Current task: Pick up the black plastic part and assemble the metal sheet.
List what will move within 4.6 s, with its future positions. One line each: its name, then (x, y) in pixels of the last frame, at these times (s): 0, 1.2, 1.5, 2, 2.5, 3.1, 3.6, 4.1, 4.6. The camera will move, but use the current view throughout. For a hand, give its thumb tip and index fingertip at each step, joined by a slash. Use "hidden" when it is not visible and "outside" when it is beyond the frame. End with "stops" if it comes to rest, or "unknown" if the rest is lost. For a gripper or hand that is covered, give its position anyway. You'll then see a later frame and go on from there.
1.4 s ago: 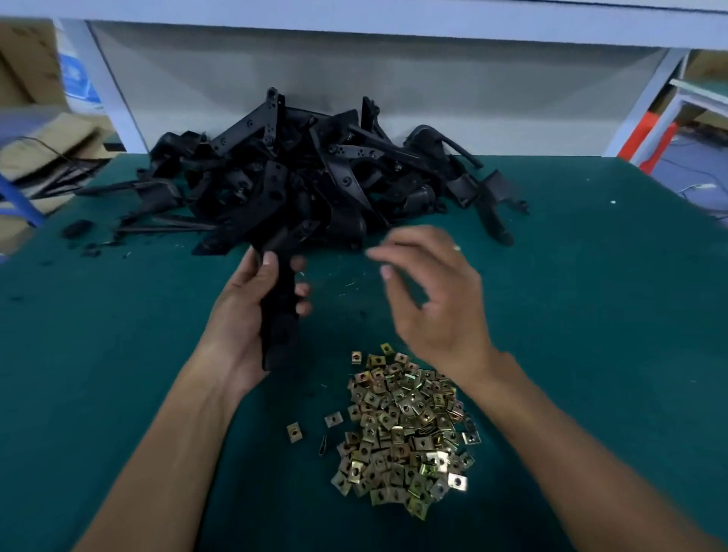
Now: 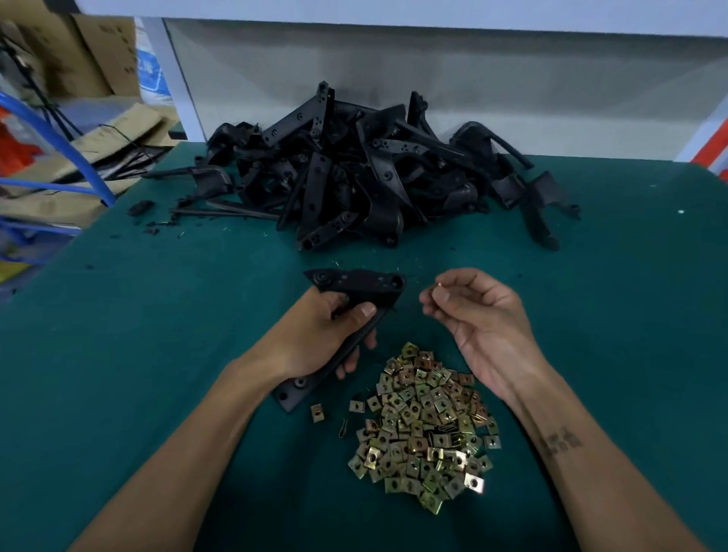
black plastic L-shaped bracket: (355, 313) (374, 296) (377, 304) stops
small brass metal clip: (438, 286) (431, 284) (433, 286) (424, 293) (427, 302) (426, 306) (421, 306) stops
left hand: (368, 303)/(363, 335) (399, 295)/(356, 314) (412, 309)/(370, 310) (412, 309)/(372, 306) (420, 320)/(383, 306) (418, 322)/(379, 305) (416, 322)/(381, 301) (414, 317)/(375, 303) (414, 316)/(374, 304)
right hand: (436, 298)/(435, 283) (433, 293)/(434, 276) (434, 296)/(431, 277) (423, 299)/(425, 280) (430, 303)/(424, 290) (427, 305)/(421, 295) (424, 304)/(416, 296) (424, 301)/(414, 288) (423, 299)/(411, 287)

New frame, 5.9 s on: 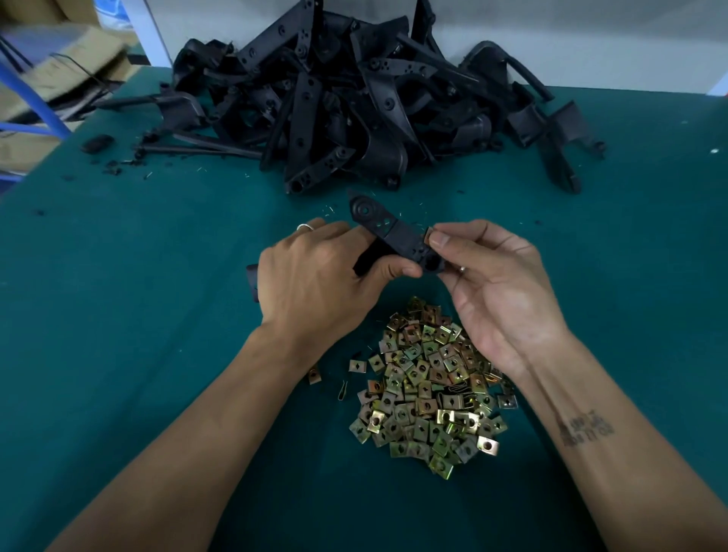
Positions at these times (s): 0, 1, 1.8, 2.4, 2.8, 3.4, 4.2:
small brass metal clip: (428, 236) (425, 235) (421, 236) (428, 238) (430, 250) (418, 240) (412, 242)
left hand: (418, 253)/(369, 249) (409, 241)/(374, 246) (404, 243)/(367, 252) (410, 242)/(373, 242) (410, 250)/(384, 249) (405, 239)/(376, 242) (395, 236)/(366, 252)
right hand: (436, 246)/(439, 235) (427, 231)/(436, 231) (428, 237)/(435, 250) (424, 234)/(438, 230) (429, 251)/(440, 248) (424, 236)/(421, 241) (408, 258)/(417, 233)

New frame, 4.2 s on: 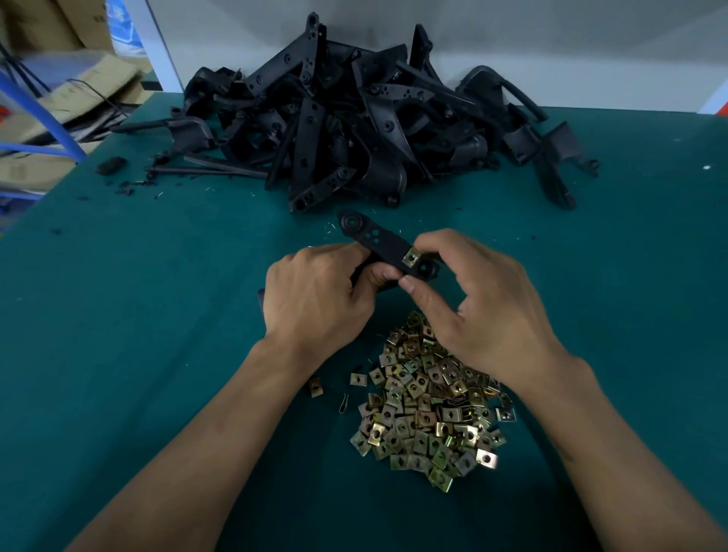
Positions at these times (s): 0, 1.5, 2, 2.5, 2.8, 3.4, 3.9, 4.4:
black plastic L-shaped bracket: (370, 256) (396, 276) stops
small brass metal clip: (411, 258) (441, 303) (439, 299) (439, 300) (440, 301) (442, 299) (441, 301) (436, 302)
small brass metal clip: hidden (451, 241) (450, 239) (436, 257) (431, 255) (425, 258) (425, 255) (420, 261)
left hand: (394, 253)/(366, 268) (418, 272)/(373, 300) (418, 271)/(373, 302) (418, 272)/(376, 300) (420, 273)/(376, 301) (417, 274)/(383, 289) (418, 275)/(387, 286) (416, 273)/(378, 291)
right hand: (406, 274)/(415, 250) (447, 254)/(446, 232) (448, 243)/(450, 238) (434, 258)/(439, 250) (432, 256)/(439, 246) (427, 255)/(429, 236) (428, 250)/(436, 245) (422, 256)/(429, 251)

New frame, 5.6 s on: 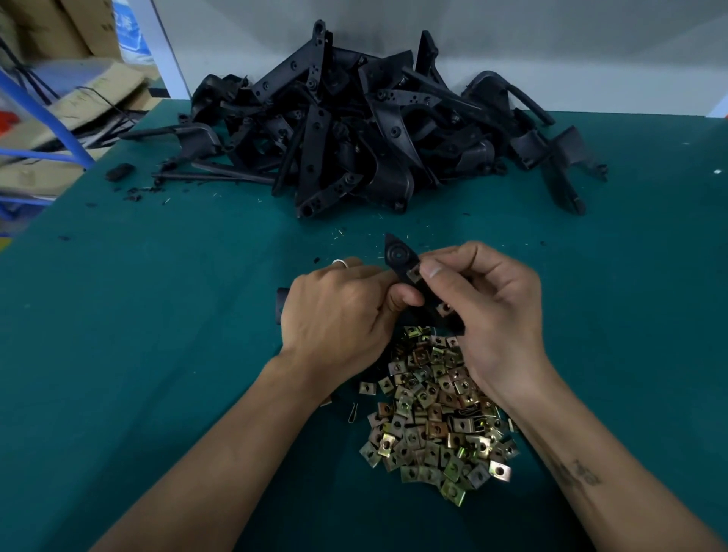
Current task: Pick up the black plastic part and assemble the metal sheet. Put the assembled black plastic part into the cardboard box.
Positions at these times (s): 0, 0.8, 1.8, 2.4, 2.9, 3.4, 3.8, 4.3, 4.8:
black plastic L-shaped bracket: (400, 279) (392, 271) outside outside hidden hidden hidden hidden hidden
black plastic L-shaped bracket: (561, 168) (561, 168) (561, 168) (561, 168) (561, 168) (561, 168) (570, 168) (399, 194) (323, 254)
small brass metal clip: (445, 308) hidden outside outside hidden hidden hidden hidden hidden
small brass metal clip: (414, 273) (408, 265) outside outside hidden hidden hidden hidden hidden
left hand: (420, 278)/(386, 299) (389, 266)/(376, 285) outside outside unknown
right hand: (423, 265)/(429, 269) (433, 278)/(418, 253) outside outside outside (549, 238)/(547, 199) (570, 202)/(575, 196) (428, 263)/(413, 217) (416, 324)/(409, 313)

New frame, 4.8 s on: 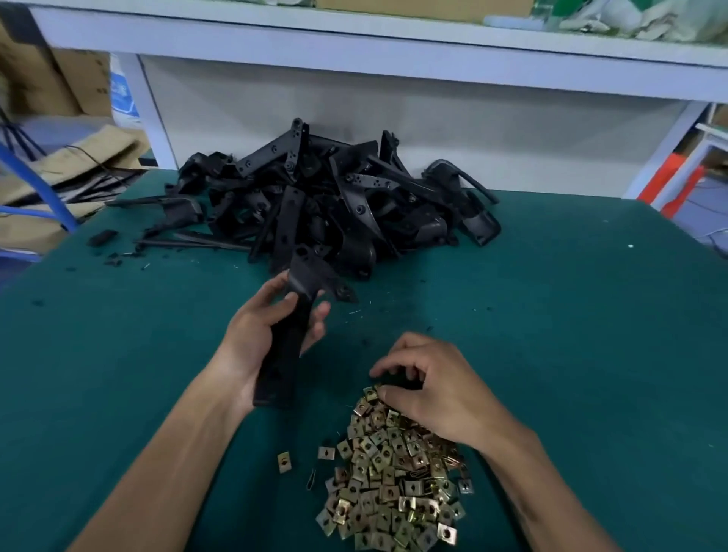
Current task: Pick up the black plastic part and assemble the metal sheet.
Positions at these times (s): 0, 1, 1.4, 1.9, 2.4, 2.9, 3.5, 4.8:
black plastic L-shaped bracket: (292, 319) (325, 350) stops
small brass metal clip: hidden (404, 331) (402, 327) (395, 336) (395, 335) (395, 339) (389, 342) (386, 337)
left hand: (299, 295)/(312, 274) (364, 326)/(361, 322) (362, 330)/(360, 326) (371, 335)/(361, 333) (375, 335)/(365, 331) (375, 337)/(368, 332) (371, 341)/(368, 334) (367, 336)/(362, 331)
right hand: (375, 386)/(369, 375) (409, 338)/(401, 319) (408, 335)/(398, 320) (400, 344)/(392, 337) (399, 339)/(393, 335) (398, 344)/(391, 338) (385, 346)/(386, 341) (390, 337)/(394, 340)

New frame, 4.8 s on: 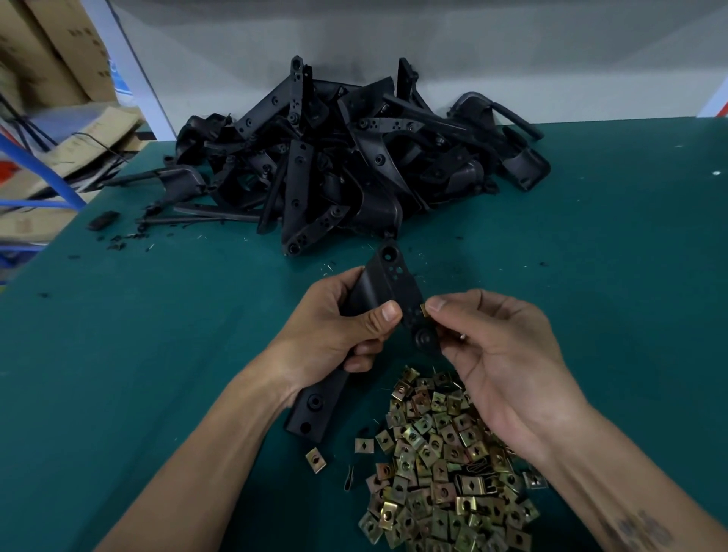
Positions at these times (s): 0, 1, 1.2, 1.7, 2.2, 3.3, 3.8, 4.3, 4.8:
black plastic L-shaped bracket: (350, 330) (340, 322) (343, 324) (344, 330) (366, 345) (366, 345) (367, 345) (363, 341) (362, 342)
small brass metal clip: (425, 308) (403, 294) (405, 297) (409, 304) (435, 338) stops
small brass metal clip: hidden hidden hidden (445, 312) (449, 295) (440, 291) (439, 289) (434, 286) (418, 293)
left hand: (401, 308)/(394, 303) (382, 278)/(369, 298) (384, 282)/(368, 301) (386, 288)/(373, 306) (412, 318)/(412, 319) (407, 297)/(417, 312) (407, 298)/(413, 313) (409, 296)/(415, 311) (404, 297)/(408, 317)
right hand: (431, 309)/(436, 312) (438, 380)/(417, 352) (429, 385)/(426, 374) (440, 320)/(444, 301) (456, 307)/(453, 286) (452, 303)/(452, 286) (444, 296)/(450, 288) (428, 288)/(449, 289) (442, 293)/(432, 303)

